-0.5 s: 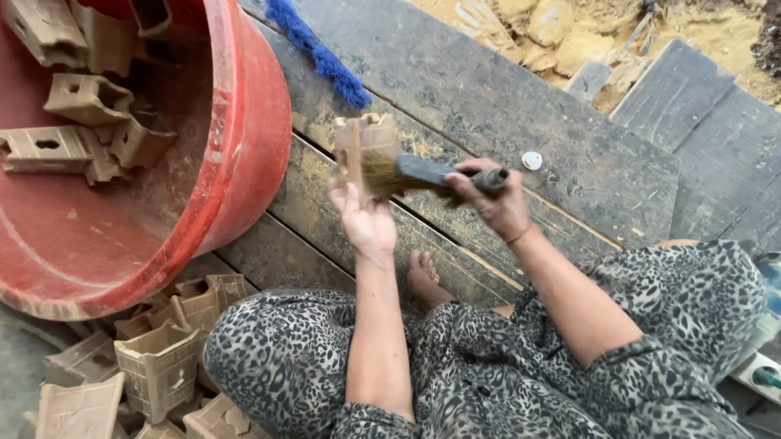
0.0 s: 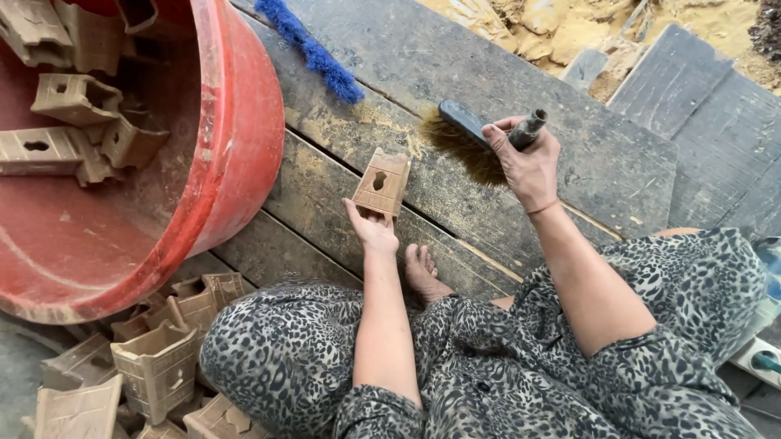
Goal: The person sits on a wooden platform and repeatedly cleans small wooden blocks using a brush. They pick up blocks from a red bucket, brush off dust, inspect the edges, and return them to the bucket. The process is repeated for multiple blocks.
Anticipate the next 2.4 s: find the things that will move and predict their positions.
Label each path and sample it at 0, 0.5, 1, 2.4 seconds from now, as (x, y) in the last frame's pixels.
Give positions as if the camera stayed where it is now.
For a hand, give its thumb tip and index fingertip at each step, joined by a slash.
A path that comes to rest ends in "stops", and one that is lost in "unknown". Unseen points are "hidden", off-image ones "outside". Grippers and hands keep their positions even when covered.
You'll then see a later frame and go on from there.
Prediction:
hollow tan wooden block with keyhole cutout: (382, 185) (293, 154) (276, 152) (295, 154)
dark-handled hand brush with olive bristles: (476, 139) (386, 216) (373, 234) outside
left hand: (345, 189)/(363, 193) (265, 172)/(266, 169) (229, 192)/(249, 169) (270, 200)/(270, 173)
right hand: (480, 126)/(492, 123) (408, 203)/(404, 187) (380, 223)/(375, 213) outside

